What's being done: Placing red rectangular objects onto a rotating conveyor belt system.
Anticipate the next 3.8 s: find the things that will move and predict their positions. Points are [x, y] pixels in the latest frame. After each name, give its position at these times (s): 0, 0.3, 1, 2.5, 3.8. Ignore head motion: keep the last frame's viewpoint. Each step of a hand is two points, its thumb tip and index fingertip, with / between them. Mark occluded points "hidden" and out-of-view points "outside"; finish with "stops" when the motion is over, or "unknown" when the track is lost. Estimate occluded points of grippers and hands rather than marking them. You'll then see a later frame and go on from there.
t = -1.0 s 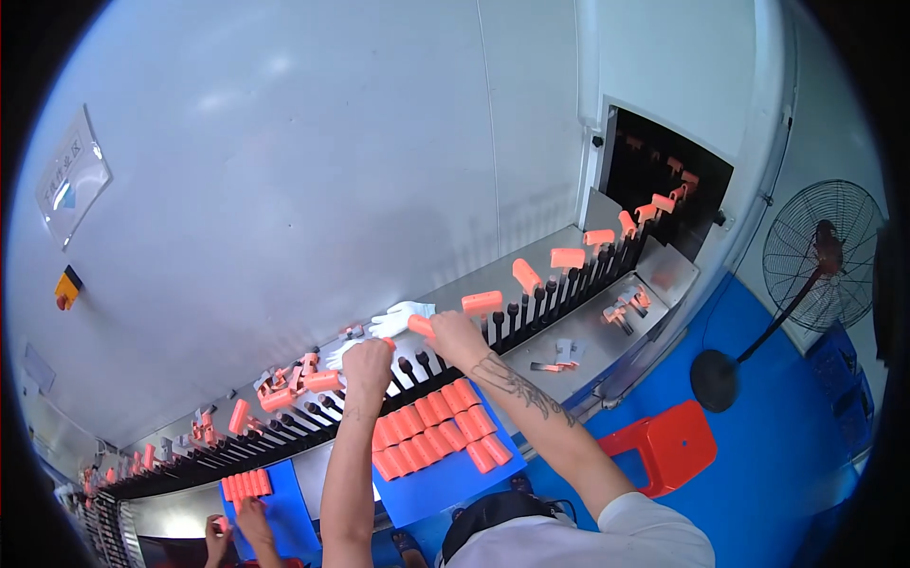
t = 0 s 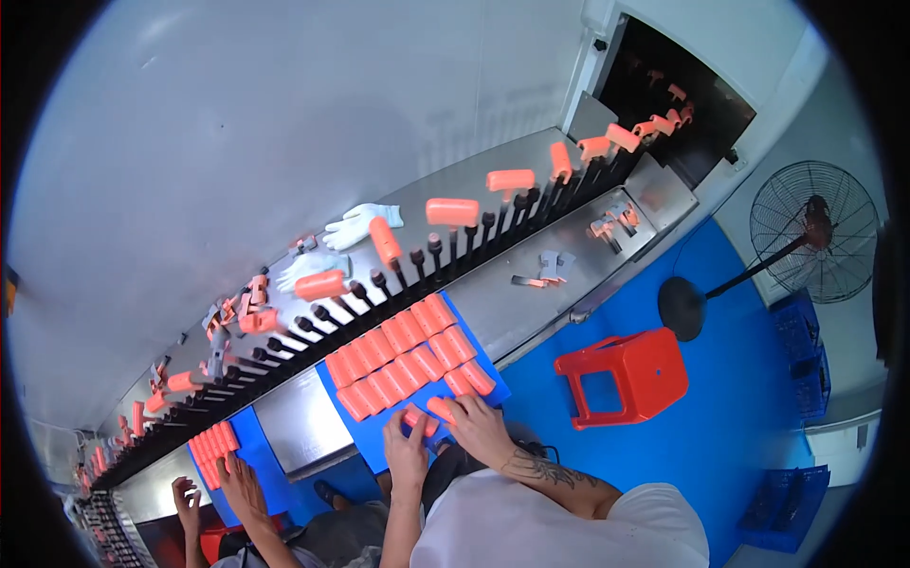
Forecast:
red rectangular plastic shell: [444, 409] [464, 388] [577, 369] stops
red rectangular plastic shell: [421, 420] [445, 397] [560, 379] stops
red rectangular plastic shell: hidden hidden [596, 149] [710, 291] [710, 291]
red rectangular plastic shell: hidden hidden hidden [700, 114] [735, 245]
red rectangular plastic shell: hidden hidden hidden [672, 118] [718, 270]
left hand: [421, 441]/[422, 421] [458, 421]/[448, 407] [502, 220]/[500, 185] [688, 233]/[688, 214] [715, 286]/[715, 262]
right hand: [451, 429]/[447, 403] [476, 419]/[467, 399] [567, 172]/[575, 166] [710, 196]/[706, 187] [739, 257]/[728, 241]

